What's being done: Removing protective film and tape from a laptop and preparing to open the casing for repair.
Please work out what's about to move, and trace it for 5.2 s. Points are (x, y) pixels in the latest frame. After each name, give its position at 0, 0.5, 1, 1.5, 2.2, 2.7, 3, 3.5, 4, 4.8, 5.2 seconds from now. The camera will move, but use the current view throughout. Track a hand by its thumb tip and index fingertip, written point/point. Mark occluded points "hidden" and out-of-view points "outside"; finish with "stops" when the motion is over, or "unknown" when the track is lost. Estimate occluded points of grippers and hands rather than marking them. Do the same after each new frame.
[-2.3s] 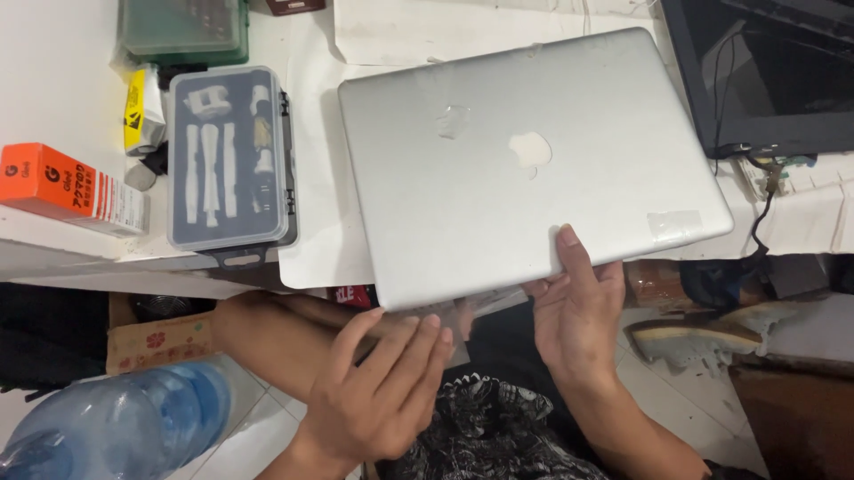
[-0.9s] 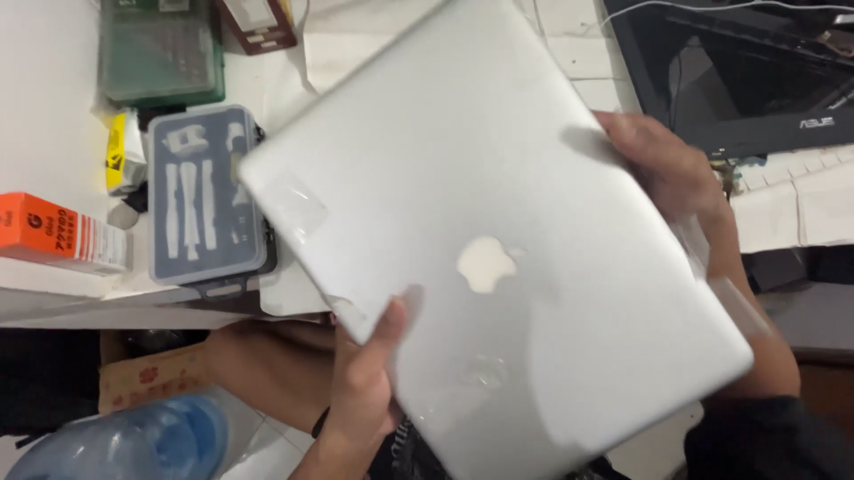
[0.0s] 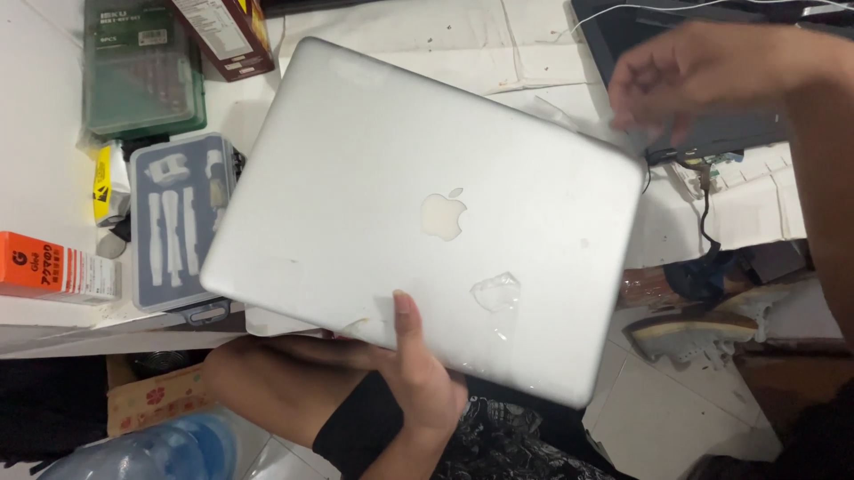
silver MacBook laptop: (430, 220) (452, 223) (458, 211) (465, 194) (469, 190) (469, 186) stops
long clear tape strip: (498, 304) (498, 304) (498, 304) (555, 241) (558, 310) (555, 323) (559, 292) stops
left hand: (399, 300)/(367, 269) (436, 299)/(424, 264) (480, 306)/(518, 351) (504, 282)/(541, 312) (504, 281)/(545, 314) (500, 285)/(499, 321) (515, 287)/(520, 312) (608, 285)/(616, 235) (575, 278)/(629, 251) (563, 249)/(597, 212) (590, 257)/(619, 213)
right hand: (632, 125)/(624, 131) (579, 71)/(564, 65) unknown

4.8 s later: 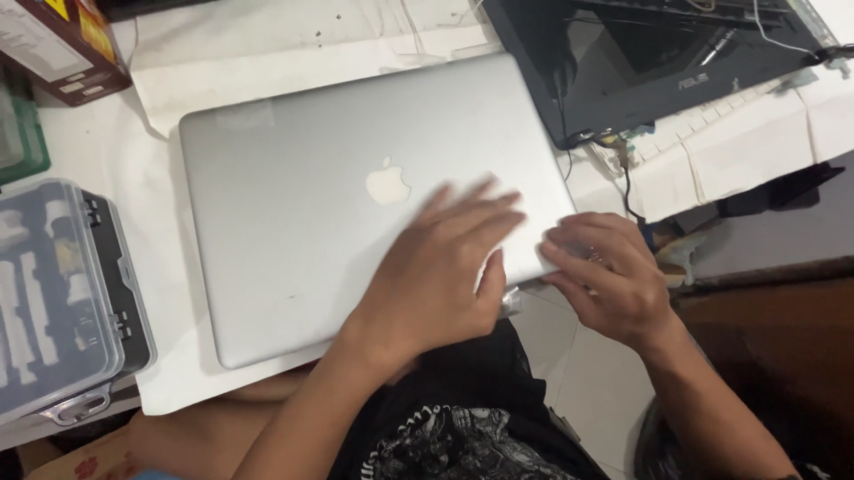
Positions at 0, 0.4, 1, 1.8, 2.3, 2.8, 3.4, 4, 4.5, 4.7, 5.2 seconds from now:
short clear tape strip: hidden hidden (567, 260) (549, 263) (551, 261) (557, 259) (559, 275) (562, 285) (550, 291) stops
crinkled clear tape strip: (384, 316) (384, 316) (384, 316) (384, 316) (384, 316) (384, 316) (384, 316) (384, 316) (384, 316) (384, 316) (366, 317)
left hand: (496, 259)/(526, 213) (523, 269)/(546, 217) (500, 254)/(524, 203) (472, 253)/(485, 223) (491, 261)/(472, 206) (514, 267)/(465, 189) (512, 248)/(436, 169) (513, 246)/(436, 170) (348, 353)/(318, 289) (336, 340)/(318, 308) (331, 335)/(316, 317)
right hand: (540, 266)/(542, 246) (555, 259)/(559, 265) (551, 265)/(558, 263) (556, 261)/(546, 264) (563, 262)/(562, 267) (558, 275)/(557, 242) (572, 280)/(562, 288) (529, 294)/(537, 295) (540, 308)/(552, 271) (405, 348)/(381, 301) (375, 325)/(367, 323)

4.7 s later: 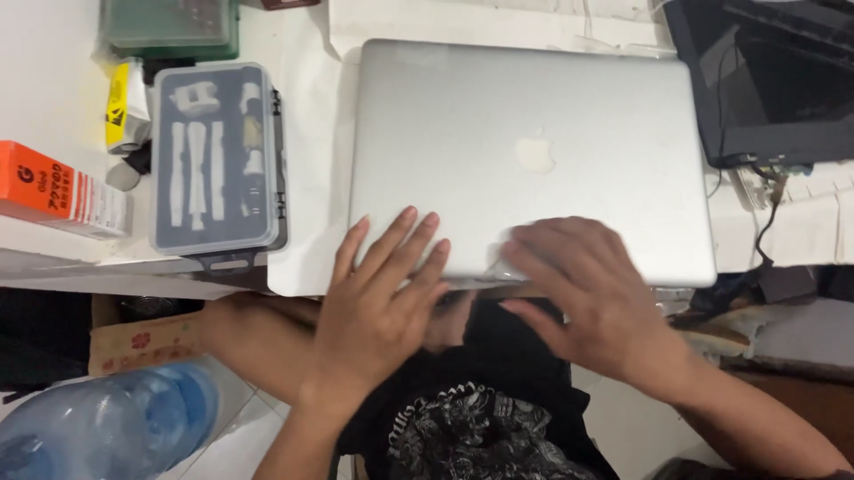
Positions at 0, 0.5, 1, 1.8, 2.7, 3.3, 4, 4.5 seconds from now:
crinkled clear tape strip: (502, 268) (488, 266) (497, 277) (503, 305) (507, 294) stops
left hand: (446, 281)/(451, 242) (446, 273)/(443, 251) (447, 272)/(444, 248) (452, 275)/(426, 253) (453, 280)/(424, 253) (454, 274)/(427, 226) (452, 267)/(428, 227) (426, 237)/(437, 230)
right hand: (507, 308)/(507, 255) (493, 276)/(490, 270) (515, 299)/(507, 292) (485, 363)/(492, 358) (518, 296)/(508, 299) (512, 289)/(508, 288) (505, 322)/(511, 283) (506, 277)/(509, 243)

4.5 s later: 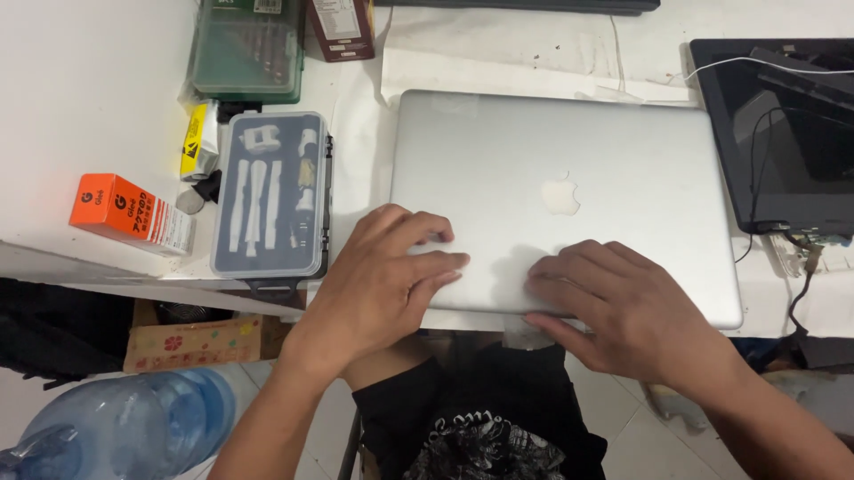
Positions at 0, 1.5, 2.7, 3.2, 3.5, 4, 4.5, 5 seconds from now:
narrow clear tape strip: (440, 253) (450, 265) (458, 311) (460, 331) (455, 335) (449, 327) stops
left hand: (454, 275)/(465, 269) (435, 269)/(440, 241) (443, 308)/(440, 320) (439, 329)/(444, 343) (439, 360)/(450, 372) (453, 422)/(436, 413) (521, 341)/(546, 332) (513, 346)/(540, 336)
right hand: (528, 320)/(533, 287) (518, 319)/(529, 283) (520, 324)/(507, 270) (523, 324)/(508, 270) (522, 325)/(511, 273) (540, 331)/(561, 308) (591, 338)/(624, 311) (645, 334)/(668, 286)

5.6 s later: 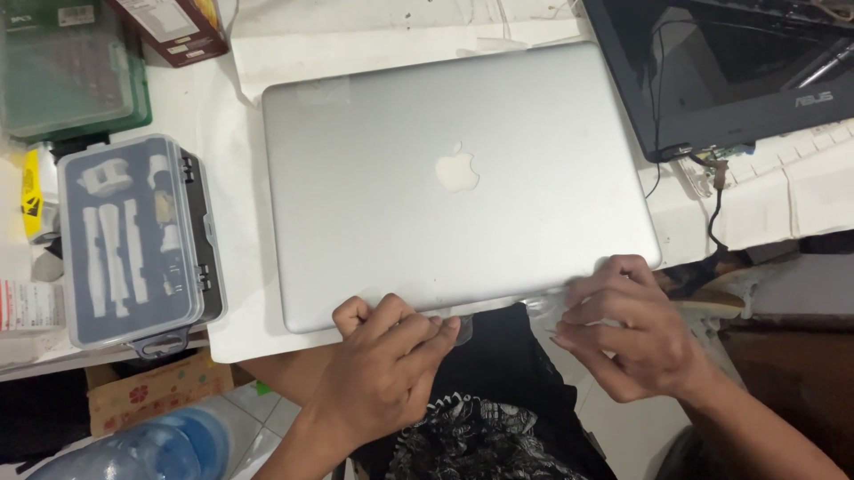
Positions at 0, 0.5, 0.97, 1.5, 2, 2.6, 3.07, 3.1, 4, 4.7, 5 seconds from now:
left hand: (433, 343)/(457, 327) (425, 343)/(448, 329) (453, 427)/(454, 415) (464, 321)/(450, 219) (463, 258)/(432, 190) (464, 79)/(392, 106) (469, 88)/(390, 103) (471, 90)/(393, 101) (482, 94)/(418, 85) (492, 99)/(416, 99) (501, 98)/(418, 104)
right hand: (557, 339)/(563, 339) (552, 350)/(551, 324) (571, 376)/(581, 357) (494, 293)/(507, 265) (492, 304)/(502, 244) (486, 296)/(498, 246) (484, 298)/(496, 243) (484, 298)/(497, 243) (485, 295)/(498, 246) (485, 298)/(502, 247) (487, 303)/(504, 248)

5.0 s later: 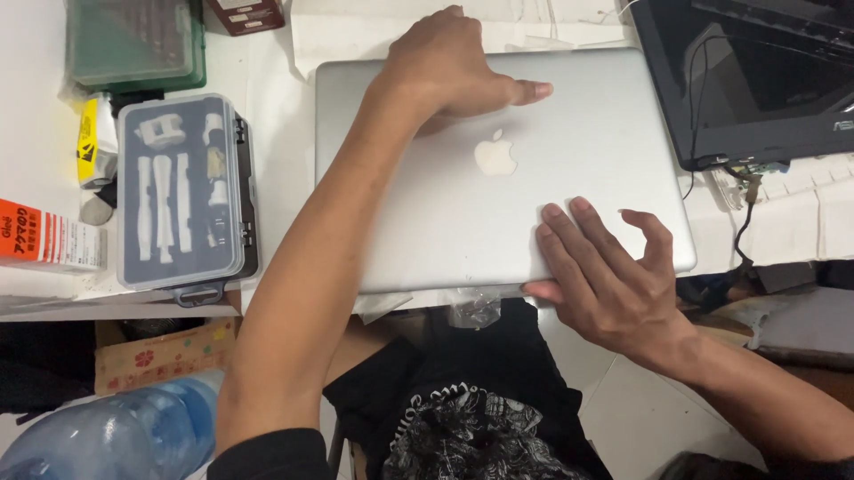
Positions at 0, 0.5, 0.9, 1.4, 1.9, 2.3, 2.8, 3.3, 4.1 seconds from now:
silver MacBook laptop: (498, 168) (498, 168) (487, 164) (489, 161) (491, 168) (487, 169) (493, 169) (492, 168) (481, 165)
left hand: (551, 93)/(468, 92) (486, 184)/(455, 102) (408, 293)/(305, 221) (433, 286)/(353, 217) (576, 305)/(593, 247) (644, 287)/(663, 255) (651, 242)/(641, 248) (674, 283)/(663, 265) (612, 264)/(649, 266)
right hand: (521, 288)/(542, 238) (515, 276)/(539, 235) (599, 262)/(648, 205) (603, 260)/(672, 226) (634, 286)/(669, 228) (655, 289)/(667, 244) (653, 278)/(659, 247) (646, 294)/(658, 249) (614, 279)/(630, 251)

